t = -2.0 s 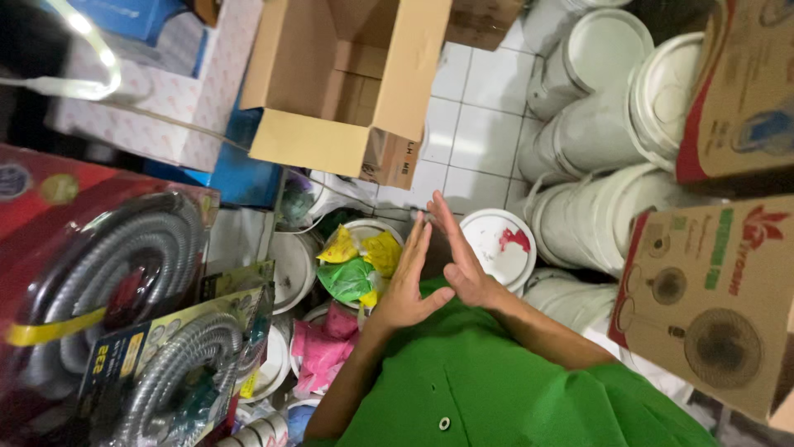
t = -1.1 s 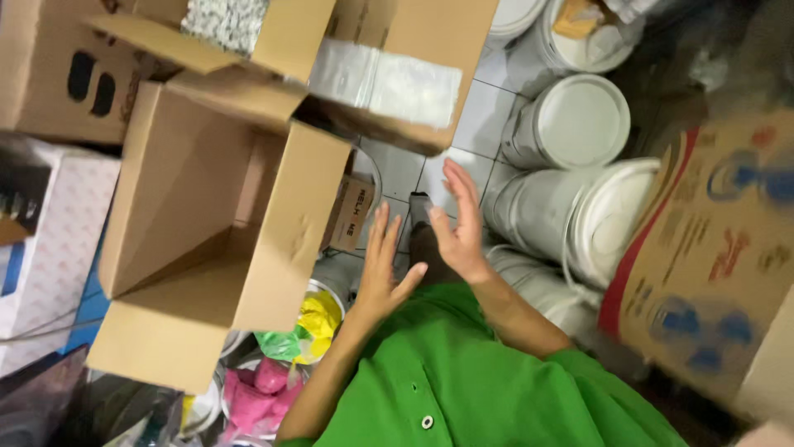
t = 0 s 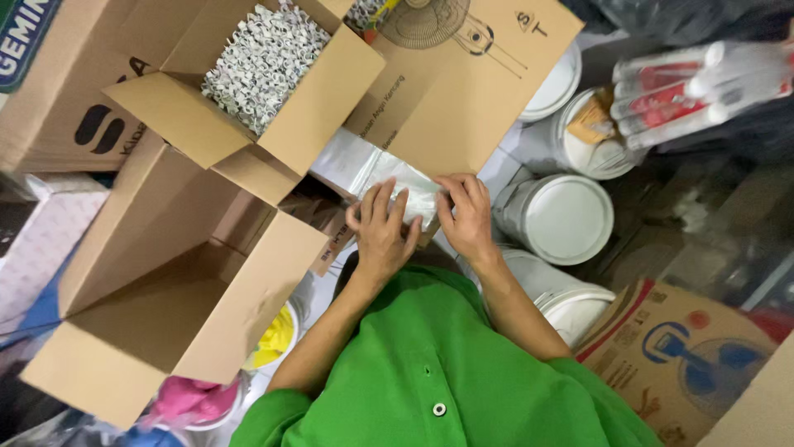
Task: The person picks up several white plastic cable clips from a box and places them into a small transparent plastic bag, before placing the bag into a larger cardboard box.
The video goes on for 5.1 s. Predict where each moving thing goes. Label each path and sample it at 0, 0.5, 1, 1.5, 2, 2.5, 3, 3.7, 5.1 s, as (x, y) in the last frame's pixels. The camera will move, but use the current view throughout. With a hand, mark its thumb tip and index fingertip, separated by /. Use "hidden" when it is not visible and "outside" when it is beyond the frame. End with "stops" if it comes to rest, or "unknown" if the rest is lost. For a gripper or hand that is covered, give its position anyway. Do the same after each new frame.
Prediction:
small transparent plastic bag: hidden hidden hidden hidden (457, 192) (469, 156) (457, 122) (468, 107) (449, 118)
left hand: (419, 217)/(404, 190) (444, 215)/(433, 183) (440, 195)/(436, 169) (432, 197)/(433, 164) (437, 190)/(442, 162) (471, 175)/(463, 149) (444, 144)/(448, 145) (484, 115)/(467, 112) (451, 126)/(432, 89)
right hand: (439, 197)/(437, 180) (461, 201)/(461, 185) (459, 199)/(450, 185) (465, 211)/(445, 198) (487, 205)/(485, 198) (501, 126)/(500, 121) (500, 105)/(492, 84) (479, 115)/(480, 98) (470, 125)/(454, 114)

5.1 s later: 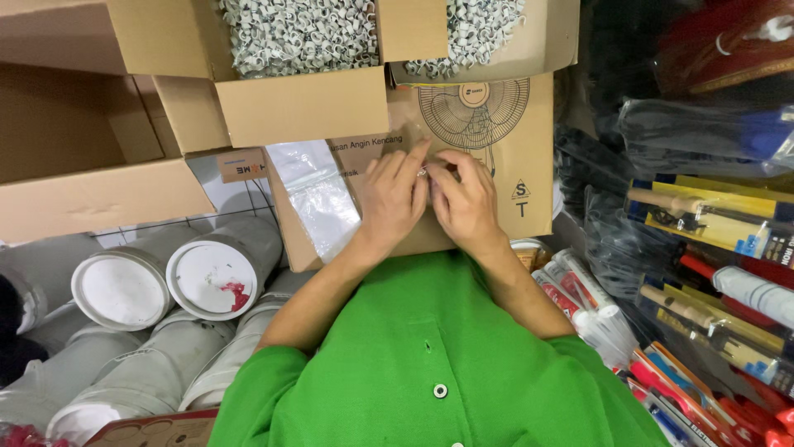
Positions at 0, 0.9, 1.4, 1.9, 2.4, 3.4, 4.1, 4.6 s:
small transparent plastic bag: (424, 166) (439, 167) (449, 180) (444, 168) (445, 178) (441, 181) (428, 142) (426, 145)
left hand: (422, 172)/(426, 135) (448, 200)/(438, 122) (443, 189)/(442, 135) (438, 193)/(429, 144) (438, 195)/(434, 146) (434, 189)/(437, 149) (451, 154)/(428, 112) (448, 157)/(425, 114)
right hand: (436, 181)/(430, 166) (469, 173)/(451, 158) (455, 199)/(454, 175) (445, 196)/(446, 169) (445, 196)/(441, 173) (437, 203)/(438, 165) (498, 66)/(498, 34) (465, 55)/(465, 26)

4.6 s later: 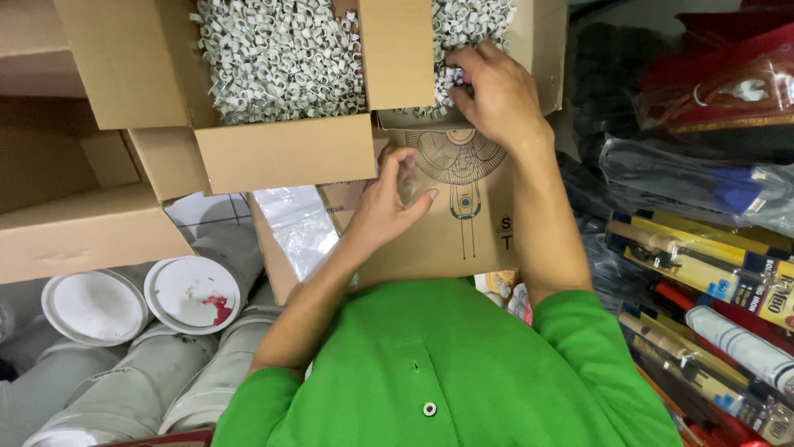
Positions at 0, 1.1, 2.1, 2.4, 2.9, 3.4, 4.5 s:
small transparent plastic bag: (412, 180) (416, 176) (417, 179) (419, 181) (418, 182) (418, 181) (425, 193)
white cable clip: hidden hidden hidden hidden (466, 91) (474, 91) (435, 195)
right hand: (453, 91)/(454, 63) (466, 85)/(466, 74) (466, 94)/(465, 83) (450, 110)/(454, 93) (459, 96)/(466, 84) (471, 93)/(477, 85) (444, 205)/(448, 180)

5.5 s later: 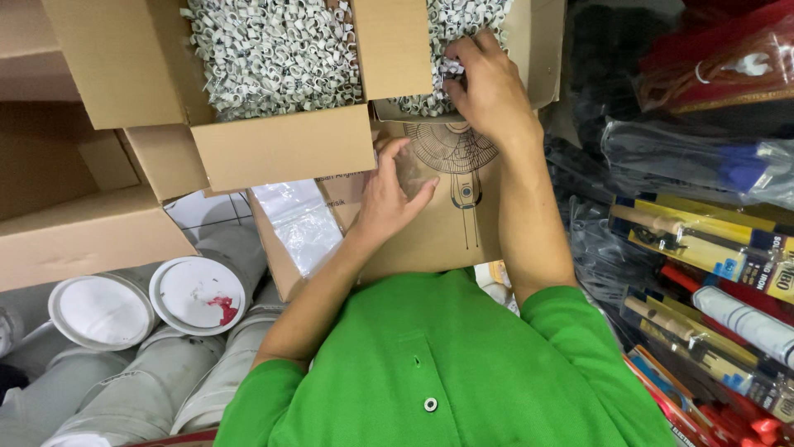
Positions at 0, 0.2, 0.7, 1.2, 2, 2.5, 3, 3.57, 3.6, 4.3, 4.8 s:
small transparent plastic bag: (411, 171) (411, 175) (412, 190) (415, 189) (405, 200) (394, 195) (401, 196) stops
handful of white cable clips: hidden hidden hidden (439, 75) (479, 80) (433, 160) (432, 169) stops
left hand: (433, 182)/(403, 137) (431, 187)/(407, 143) (433, 201)/(411, 158) (437, 199)/(415, 157) (426, 212)/(405, 167) (410, 216)/(386, 174) (413, 211)/(391, 169) stops
right hand: (449, 85)/(451, 52) (450, 81)/(453, 54) (426, 107)/(441, 28) (435, 85)/(430, 48) (478, 76)/(471, 68) (431, 177)/(418, 154) (433, 190)/(438, 150) (452, 186)/(450, 169) (451, 186)/(450, 170) (459, 181)/(461, 173) (452, 190)/(457, 173)

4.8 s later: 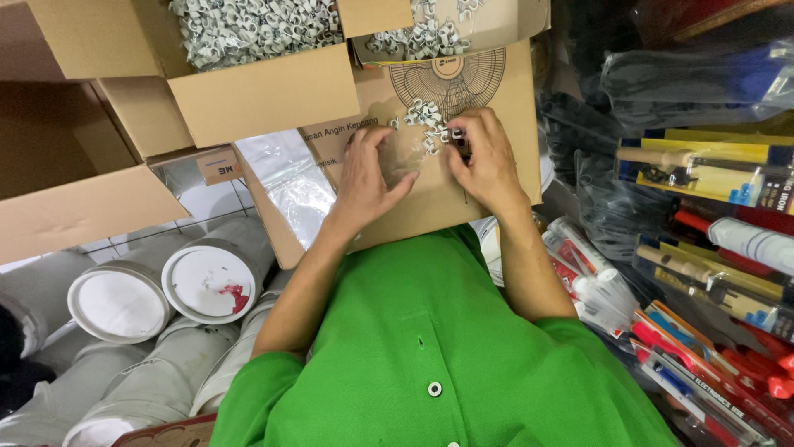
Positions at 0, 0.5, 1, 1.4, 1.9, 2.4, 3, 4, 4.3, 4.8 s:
white cable clip: (455, 134) (447, 130) (415, 162) hidden hidden hidden hidden hidden hidden hidden
white cable clip: hidden hidden hidden hidden (432, 126) (455, 128) (452, 126) (417, 160) stops
right hand: (450, 146)/(453, 126) (453, 141)/(452, 129) (426, 168)/(422, 156) (467, 128)/(460, 115) (443, 139)/(437, 118) (457, 134)/(454, 121) (453, 133)/(458, 121) (429, 165)/(421, 151) (429, 167)/(421, 155) (424, 163)/(416, 150)

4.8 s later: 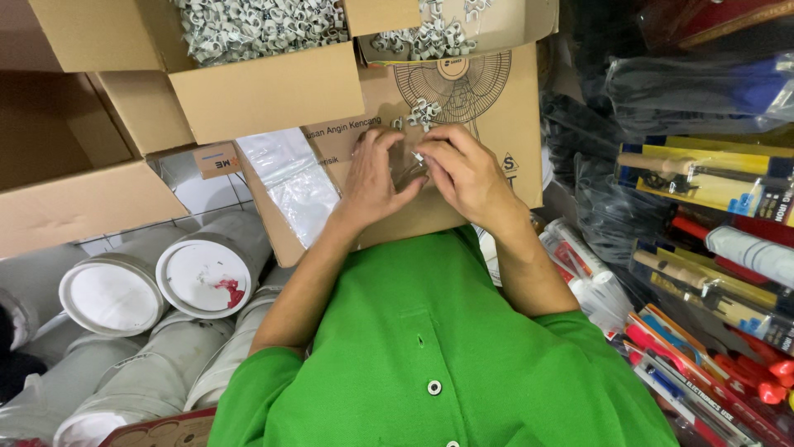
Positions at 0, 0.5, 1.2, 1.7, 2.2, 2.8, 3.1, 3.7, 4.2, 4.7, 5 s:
small transparent plastic bag: (406, 165) (401, 159) (402, 161) (396, 165) (407, 166) (390, 169) (398, 164) (405, 159) (408, 161) stops
white cable clip: hidden hidden hidden hidden (451, 117) (452, 126) (446, 131) (435, 149) (456, 140) (466, 132) (457, 150)
left hand: (422, 181)/(399, 133) (417, 170)/(388, 127) (420, 173)/(395, 130) (413, 175)/(391, 134) (422, 179)/(404, 144) (407, 178)/(389, 149) (415, 173)/(394, 143) (419, 175)/(400, 139) (414, 172)/(404, 135) stops
right hand: (427, 160)/(420, 147) (431, 160)/(426, 147) (438, 147)/(431, 131) (444, 126)/(427, 97) (449, 124)/(447, 102) (456, 127)/(449, 116) (449, 135)/(445, 121) (427, 157)/(428, 153) (436, 140)/(435, 135) (462, 143)/(454, 122) (456, 158)/(452, 142)

